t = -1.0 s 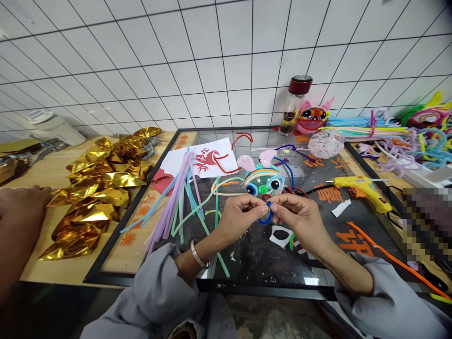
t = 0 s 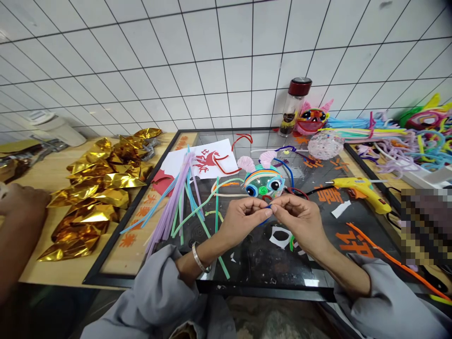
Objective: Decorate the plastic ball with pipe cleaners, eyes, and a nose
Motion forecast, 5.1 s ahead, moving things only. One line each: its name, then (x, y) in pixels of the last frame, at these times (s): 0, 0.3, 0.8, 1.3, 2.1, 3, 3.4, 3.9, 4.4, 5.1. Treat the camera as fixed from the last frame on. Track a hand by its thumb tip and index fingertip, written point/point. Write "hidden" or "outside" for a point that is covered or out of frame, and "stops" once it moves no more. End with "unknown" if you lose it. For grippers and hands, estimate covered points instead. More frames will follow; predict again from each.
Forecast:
dark blue pipe cleaner loop: (268, 211) (267, 214) (268, 216) (271, 209) (272, 212) (273, 214) (273, 215) (281, 223) (329, 221) (339, 212)
yellow hot glue gun: (361, 188) (361, 188) (361, 188) (363, 190) (368, 182) (353, 158) (342, 160) (337, 164) (344, 164) (357, 161)
left hand: (276, 212)/(269, 214) (274, 209)/(270, 217) (274, 209)/(269, 219) (274, 210)/(268, 219) (274, 213)/(269, 221) (276, 216)/(270, 225) (276, 216)/(270, 226) (284, 224)/(278, 235) (330, 224)/(329, 226) (338, 213)/(338, 216)
right hand: (269, 207)/(271, 212) (270, 207)/(272, 212) (270, 208)/(271, 214) (328, 175)/(335, 170) (349, 182)/(366, 184) (348, 169)/(362, 156) (338, 171)/(348, 161) (331, 174)/(344, 167) (333, 171)/(340, 172) (342, 168)/(350, 169)

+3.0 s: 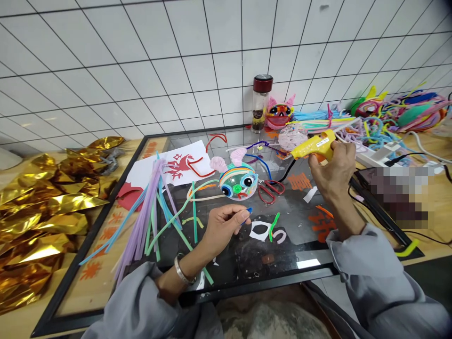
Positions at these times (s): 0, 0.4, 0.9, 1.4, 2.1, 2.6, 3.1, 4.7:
dark blue pipe cleaner loop: (249, 210) (250, 211) (258, 217) (299, 208) (307, 197) (302, 190) (306, 201) (304, 178)
yellow hot glue gun: (315, 146) (306, 149) (303, 154) (307, 153) (314, 149) (311, 157) (294, 168) (289, 165)
left hand: (251, 211)/(248, 220) (251, 211)/(248, 222) (259, 218)/(256, 229) (300, 210)/(300, 212) (307, 199)/(308, 201) (300, 191)/(303, 193) (306, 202)/(306, 205) (310, 175)/(304, 180)
right hand: (313, 156)/(323, 144) (305, 159)/(313, 150) (300, 163)/(311, 155) (301, 160)/(306, 160) (305, 157)/(313, 157) (303, 167)/(304, 165) (291, 179)/(293, 173) unknown

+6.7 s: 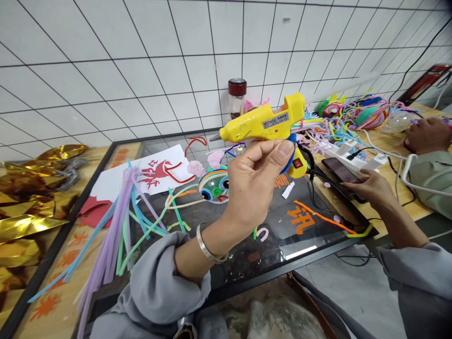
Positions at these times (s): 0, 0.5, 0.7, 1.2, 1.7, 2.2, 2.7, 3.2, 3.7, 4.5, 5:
dark blue pipe cleaner loop: (291, 151) (276, 170) (275, 171) (274, 170) (273, 170) (286, 172) (233, 188) (226, 189) stops
yellow hot glue gun: (267, 122) (261, 150) (259, 151) (259, 152) (257, 153) (285, 140) (289, 133) (285, 163) (278, 169) stops
dark smartphone: (343, 174) (304, 149) (297, 149) (296, 149) (283, 146) stops
left hand: (307, 141)/(295, 151) (283, 163)/(277, 173) (281, 163)/(277, 173) (278, 164)/(275, 173) (277, 164)/(275, 174) (286, 171)/(290, 179) (234, 188)/(239, 194) (228, 189)/(232, 199) (223, 187)/(227, 195) stops
right hand: (338, 181)/(357, 171) (301, 158)/(315, 149) (292, 156)/(306, 148) (289, 157)/(304, 148) (285, 157)/(283, 166) (282, 142)/(273, 147) (276, 154)/(277, 147) (261, 180)/(272, 171) (263, 182)/(268, 178) stops

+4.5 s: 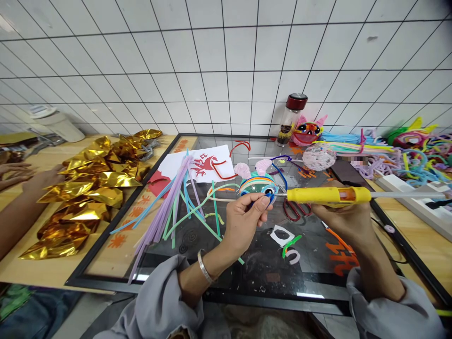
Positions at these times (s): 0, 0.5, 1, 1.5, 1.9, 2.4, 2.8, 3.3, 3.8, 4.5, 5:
yellow hot glue gun: (328, 195) (327, 197) (329, 198) (326, 198) (337, 191) (352, 174) (330, 178) (319, 183) (314, 184) (320, 187) (320, 187)
left hand: (270, 197)/(270, 204) (271, 197)/(271, 206) (270, 196)/(270, 205) (270, 197)/(270, 206) (270, 197)/(270, 206) (271, 199)/(270, 206) (272, 203)/(271, 208) (277, 206)/(274, 211) (276, 206)/(274, 212) (273, 203)/(273, 209) (276, 206)/(276, 211)
right hand: (308, 202)/(318, 200) (308, 202)/(316, 202) (308, 201)/(318, 203) (309, 201)/(318, 203) (316, 194)/(328, 192) (335, 189)/(347, 183) (327, 192)/(335, 194) (317, 194)/(326, 196) (316, 191)/(323, 199) (276, 207)/(276, 210) (276, 207)/(277, 213)

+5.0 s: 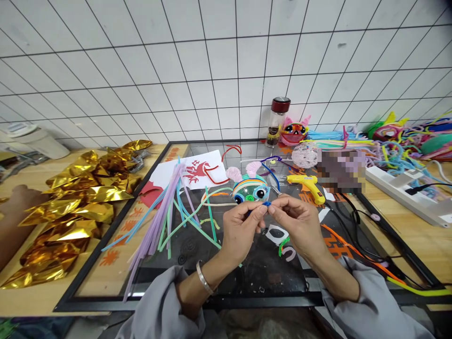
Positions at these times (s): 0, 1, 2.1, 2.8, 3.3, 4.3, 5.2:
dark blue pipe cleaner loop: (267, 204) (261, 211) (266, 208) (261, 203) (260, 203) (258, 200) (280, 205)
left hand: (267, 205)/(268, 210) (269, 209)/(273, 211) (257, 201)/(257, 223) (271, 212)/(270, 213) (271, 211)/(269, 213) (271, 208)/(265, 219) (272, 217)/(270, 227)
right hand: (267, 207)/(269, 212) (274, 208)/(272, 217) (276, 206)/(281, 219) (273, 206)/(277, 219) (272, 207)/(275, 221) (271, 210)/(273, 223) (268, 212)/(277, 218)

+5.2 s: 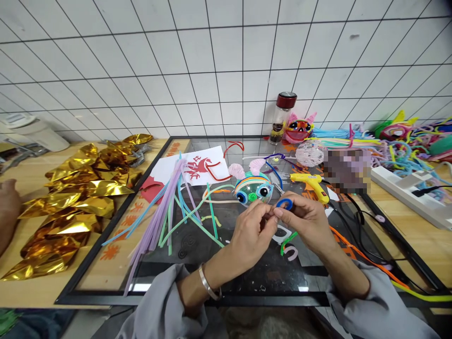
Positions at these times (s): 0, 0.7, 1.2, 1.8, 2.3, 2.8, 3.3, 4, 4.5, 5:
dark blue pipe cleaner loop: (284, 204) (287, 202) (287, 203) (283, 206) (277, 204) (276, 204) (276, 203) (274, 199) stops
left hand: (275, 216)/(273, 227) (276, 210)/(271, 203) (277, 215)/(281, 216) (268, 215)/(268, 226) (264, 214)/(264, 223) (267, 215)/(265, 225) (267, 212)/(264, 219) (265, 209)/(262, 218) stops
right hand: (272, 212)/(281, 217) (280, 202)/(283, 209) (280, 204)/(283, 211) (299, 195)/(293, 189) (286, 200)/(284, 201) (282, 200)/(281, 202) (283, 200)/(281, 201) (292, 202)/(286, 189) (285, 204)/(278, 193) (275, 207)/(271, 202)

